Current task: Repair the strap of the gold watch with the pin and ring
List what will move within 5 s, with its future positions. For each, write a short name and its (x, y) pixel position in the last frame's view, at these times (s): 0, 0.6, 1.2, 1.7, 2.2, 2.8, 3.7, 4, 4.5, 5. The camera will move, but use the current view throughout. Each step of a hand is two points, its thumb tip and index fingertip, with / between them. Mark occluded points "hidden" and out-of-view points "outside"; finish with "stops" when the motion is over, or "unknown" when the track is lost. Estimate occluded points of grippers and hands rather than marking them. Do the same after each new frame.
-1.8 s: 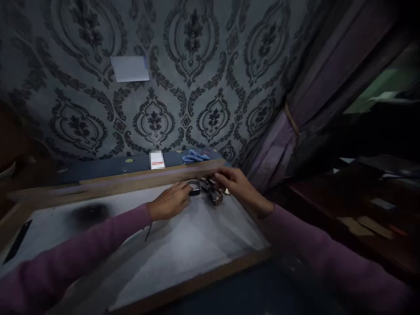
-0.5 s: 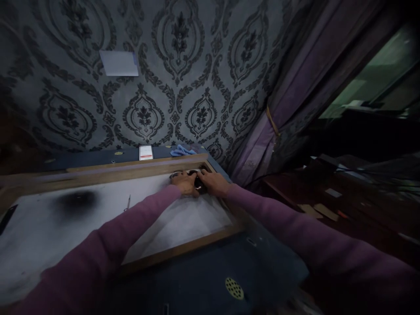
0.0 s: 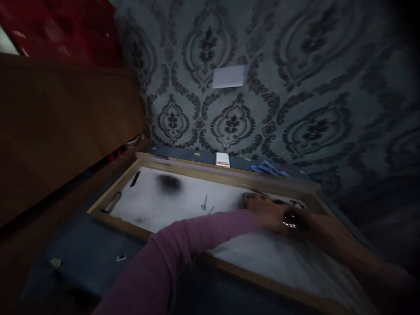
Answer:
bunch of metal wristwatches: (289, 219) (155, 178) (140, 187) (135, 185) (142, 184) stops
thin silver pin tool: (205, 200) (205, 200) (205, 200) (205, 200) (205, 199) (204, 198) (259, 201) (266, 198) (264, 201) (264, 213)
left hand: (289, 232)/(285, 209) (155, 190)/(159, 175) (133, 200)/(144, 184) (155, 184)/(161, 181) (193, 198)/(191, 196) (197, 202)/(199, 203) (221, 237)/(236, 230) (213, 223)/(223, 213) (188, 203)/(195, 202) (172, 201)/(181, 195)
right hand: (290, 223)/(278, 212) (164, 182)/(159, 176) (155, 183)/(145, 181) (233, 200)/(220, 195) (232, 222)/(223, 220) (209, 207)/(199, 199) (258, 190)/(256, 200) (262, 191)/(263, 198) (261, 195)/(264, 199) (264, 209)/(267, 216)

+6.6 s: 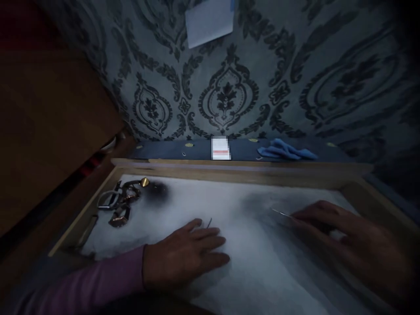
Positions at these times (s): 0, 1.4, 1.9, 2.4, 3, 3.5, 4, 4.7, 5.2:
bunch of metal wristwatches: (123, 200) (117, 209) stops
thin silver pin tool: (283, 214) hidden hidden (264, 224) (233, 233) (235, 232) (222, 240) (214, 245) (214, 236)
left hand: (212, 264)/(229, 260) (129, 207)/(137, 199) (131, 179)/(134, 171) (146, 218)/(160, 214) (142, 241)/(173, 230) (159, 237)/(189, 228) (196, 263)/(215, 231) (193, 265)/(212, 232) (204, 267)/(211, 249)

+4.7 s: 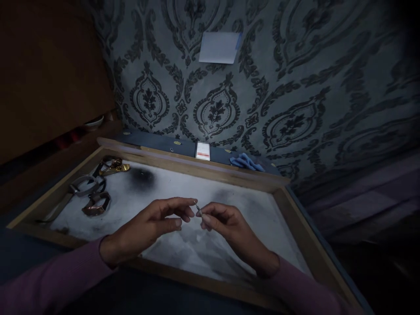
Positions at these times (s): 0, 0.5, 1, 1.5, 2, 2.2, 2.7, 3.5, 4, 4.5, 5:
thin silver pin tool: (199, 211) (201, 204) (192, 221) (182, 210) (177, 205) (177, 205) stops
left hand: (184, 223)/(199, 202) (190, 226)/(194, 217) (183, 228)/(180, 235) (156, 211)/(168, 210) (150, 215)/(168, 212) (151, 214)/(169, 209) (152, 214)/(170, 210) (147, 216)/(169, 209) (149, 213)/(168, 213) (153, 207)/(166, 201) (155, 210)/(169, 202)
right hand: (200, 215)/(196, 218) (197, 208)/(199, 210) (188, 221)/(192, 225) (187, 209)/(182, 214) (183, 206)/(178, 209) (183, 206)/(178, 210) (181, 205)/(178, 212) (180, 204)/(180, 214) (180, 205)/(178, 213) (179, 204)/(176, 209) (179, 204)/(175, 210)

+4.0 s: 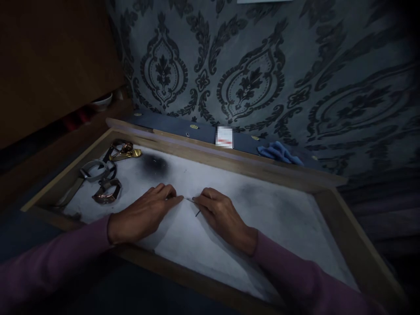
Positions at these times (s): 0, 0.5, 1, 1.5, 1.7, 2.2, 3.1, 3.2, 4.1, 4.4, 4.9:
thin silver pin tool: (190, 199) (190, 198) (190, 198) (189, 199) (190, 200) (204, 191) (228, 189) (229, 187) (220, 199) (224, 193) (215, 200)
left hand: (162, 208)/(183, 208) (166, 200)/(181, 194) (169, 204)/(185, 197) (177, 199)/(183, 199) (180, 200)/(181, 204) (193, 198)/(193, 203) (199, 207)/(196, 206) (199, 208)/(196, 207) (198, 209)/(196, 208) (195, 207)/(195, 207) (206, 214)/(204, 215)
right hand: (197, 200)/(194, 209) (197, 200)/(192, 205) (196, 200)/(191, 205) (194, 200)/(192, 206) (192, 202)/(190, 207) (204, 192)/(203, 191) (222, 181)/(228, 190) (222, 181)/(227, 189) (218, 195)/(218, 205) (223, 186)/(225, 198) (219, 187)/(219, 199)

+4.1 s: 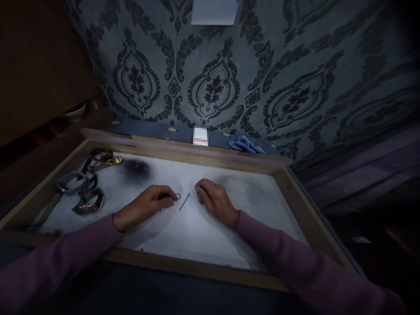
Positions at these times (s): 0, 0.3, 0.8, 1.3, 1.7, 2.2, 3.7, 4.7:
thin silver pin tool: (198, 190) (200, 185) (192, 190) (190, 189) (198, 182) (192, 187) (190, 183) (188, 187)
right hand: (196, 187)/(197, 196) (199, 178)/(202, 189) (193, 179)/(196, 190) (189, 182)/(192, 193) (195, 174)/(198, 183) (192, 185)/(194, 195) (189, 182)/(193, 191) (186, 179)/(189, 190)

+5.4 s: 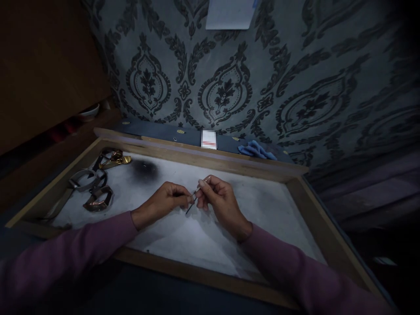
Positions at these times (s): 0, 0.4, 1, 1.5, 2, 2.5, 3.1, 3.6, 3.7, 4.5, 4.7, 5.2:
thin silver pin tool: (199, 188) (200, 188) (201, 186) (203, 184) (211, 182) (223, 192) (227, 203) (226, 209) (225, 209) (223, 215) stops
left hand: (193, 200)/(192, 206) (194, 201)/(195, 203) (191, 199)/(193, 202) (181, 199)/(185, 200) (175, 200)/(183, 203) (183, 218)/(197, 220) (208, 214)/(221, 215) (199, 216)/(215, 219) (199, 215)/(215, 219) (199, 216)/(216, 219) (198, 222)/(213, 223) (194, 221)/(210, 223)
right hand: (198, 180)/(201, 190) (198, 179)/(201, 190) (199, 179)/(202, 190) (200, 177)/(205, 186) (206, 179)/(209, 186) (218, 192)/(220, 196) (227, 202)/(231, 207) (227, 208)/(227, 214) (227, 210)/(227, 215) (225, 216)/(226, 221) stops

